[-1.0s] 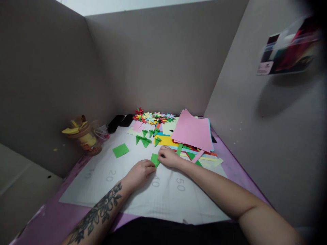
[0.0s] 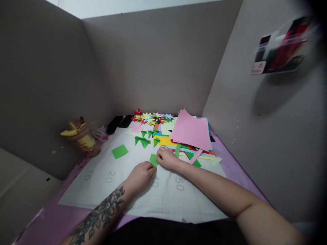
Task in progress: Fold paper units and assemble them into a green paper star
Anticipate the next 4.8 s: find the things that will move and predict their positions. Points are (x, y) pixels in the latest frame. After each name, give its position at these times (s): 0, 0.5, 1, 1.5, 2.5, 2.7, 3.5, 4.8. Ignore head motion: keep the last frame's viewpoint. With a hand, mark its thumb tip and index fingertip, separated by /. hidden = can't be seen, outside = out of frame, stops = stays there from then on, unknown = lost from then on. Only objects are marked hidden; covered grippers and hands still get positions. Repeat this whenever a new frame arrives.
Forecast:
left hand: (153, 172)/(157, 172) (152, 174)/(158, 171) (147, 171)/(154, 170) (147, 162)/(144, 153) (150, 162)/(152, 164) (150, 162)/(151, 164) (150, 160)/(151, 161) (148, 155)/(145, 154)
right hand: (158, 158)/(159, 159) (165, 152)/(162, 150) (161, 168)/(156, 169) (161, 167)/(155, 168) (159, 167)/(152, 168) (159, 170)/(153, 171) (160, 167)/(154, 169) (161, 170)/(155, 173)

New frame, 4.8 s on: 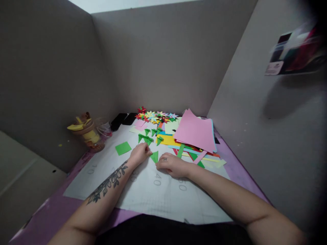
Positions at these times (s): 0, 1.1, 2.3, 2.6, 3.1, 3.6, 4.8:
folded green paper: (155, 157) (155, 157) (160, 147) (161, 149) stops
left hand: (151, 153)/(148, 151) (150, 154)/(151, 155) (160, 152)/(155, 146) (160, 153)/(155, 147) (161, 154)/(155, 150) (160, 154)/(155, 151) (153, 146)/(150, 143)
right hand: (165, 169)/(158, 171) (164, 169)/(159, 172) (162, 155)/(166, 158) (164, 153)/(166, 155) (164, 154)/(167, 157) (162, 156)/(166, 159) (163, 157)/(165, 159)

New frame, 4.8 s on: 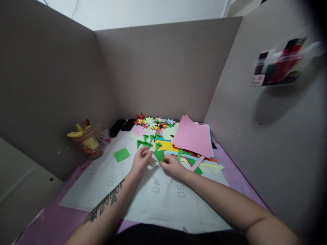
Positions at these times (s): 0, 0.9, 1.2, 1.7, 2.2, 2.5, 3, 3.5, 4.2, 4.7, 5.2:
folded green paper: (159, 156) (158, 157) (158, 158) (157, 156) (156, 155) (155, 154) (155, 155) (158, 159) (156, 162) (156, 155) (156, 155)
left hand: (152, 153)/(148, 150) (151, 152)/(149, 153) (160, 163)/(157, 155) (159, 160)/(155, 153) (158, 159)/(151, 154) (157, 158)/(151, 153) (157, 159)/(153, 155) (158, 162)/(156, 160) (157, 163)/(156, 162) (157, 160)/(153, 154) (158, 161)/(154, 154)
right hand: (161, 164)/(164, 166) (161, 165)/(164, 167) (161, 166)/(164, 168) (160, 165)/(164, 167) (160, 164)/(163, 166) (160, 164)/(163, 166) (162, 159)/(162, 159) (161, 162)/(160, 163) stops

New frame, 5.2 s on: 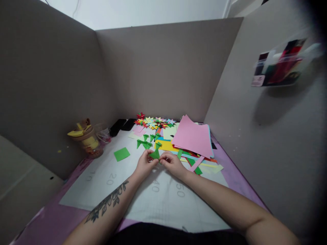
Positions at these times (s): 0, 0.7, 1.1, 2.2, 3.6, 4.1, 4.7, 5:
folded green paper: (156, 154) (156, 157) (152, 154) (160, 155) (163, 153) stops
left hand: (158, 161)/(154, 153) (160, 162)/(156, 154) (155, 156)/(149, 152) (158, 160)/(155, 154) (157, 160)/(159, 160) stops
right hand: (161, 161)/(160, 161) (160, 161)/(162, 157) (160, 164)/(161, 159) (160, 160)/(159, 157) (162, 157)/(161, 157) (162, 156)/(163, 157) (162, 157)/(163, 153) (162, 159)/(163, 149)

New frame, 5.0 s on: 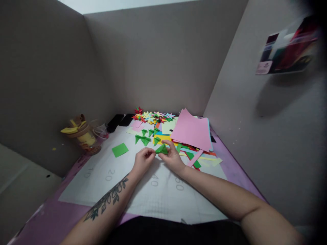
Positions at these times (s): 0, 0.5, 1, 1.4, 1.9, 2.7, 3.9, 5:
folded green paper: (161, 150) (163, 152) (165, 152) (164, 152) (157, 155) (161, 148) (159, 149) (158, 154)
left hand: (154, 154)/(155, 154) (156, 154)/(156, 154) (157, 154)/(155, 152) (158, 155)/(154, 154) (155, 156)/(155, 156) (153, 151)/(148, 147) (159, 158)/(154, 151) (150, 155)/(155, 153)
right hand: (160, 154)/(162, 144) (161, 152)/(161, 152) (162, 151)/(165, 149) (162, 153)/(164, 147) (159, 155)/(157, 155) (158, 152)/(162, 142) (160, 150)/(160, 148) (163, 154)/(160, 152)

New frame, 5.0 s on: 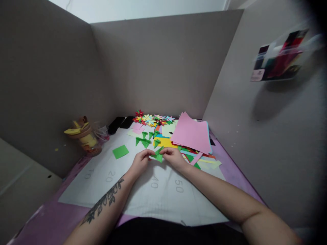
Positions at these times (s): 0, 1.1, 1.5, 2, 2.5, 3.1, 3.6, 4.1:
folded green paper: (158, 156) (158, 153) (159, 160) (156, 157) (153, 152) (158, 155) (158, 151) (158, 154)
left hand: (150, 157)/(155, 155) (158, 157)/(155, 152) (158, 159)/(155, 157) (156, 156)/(153, 154) (150, 149)/(148, 149) (155, 156)/(155, 152) (154, 154)/(153, 157) (155, 155)/(155, 157)
right hand: (163, 155)/(160, 154) (160, 155)/(164, 153) (161, 155)/(163, 151) (159, 157)/(160, 153) (162, 156)/(160, 151) (162, 153)/(158, 152) (164, 145)/(162, 149) (160, 151)/(159, 152)

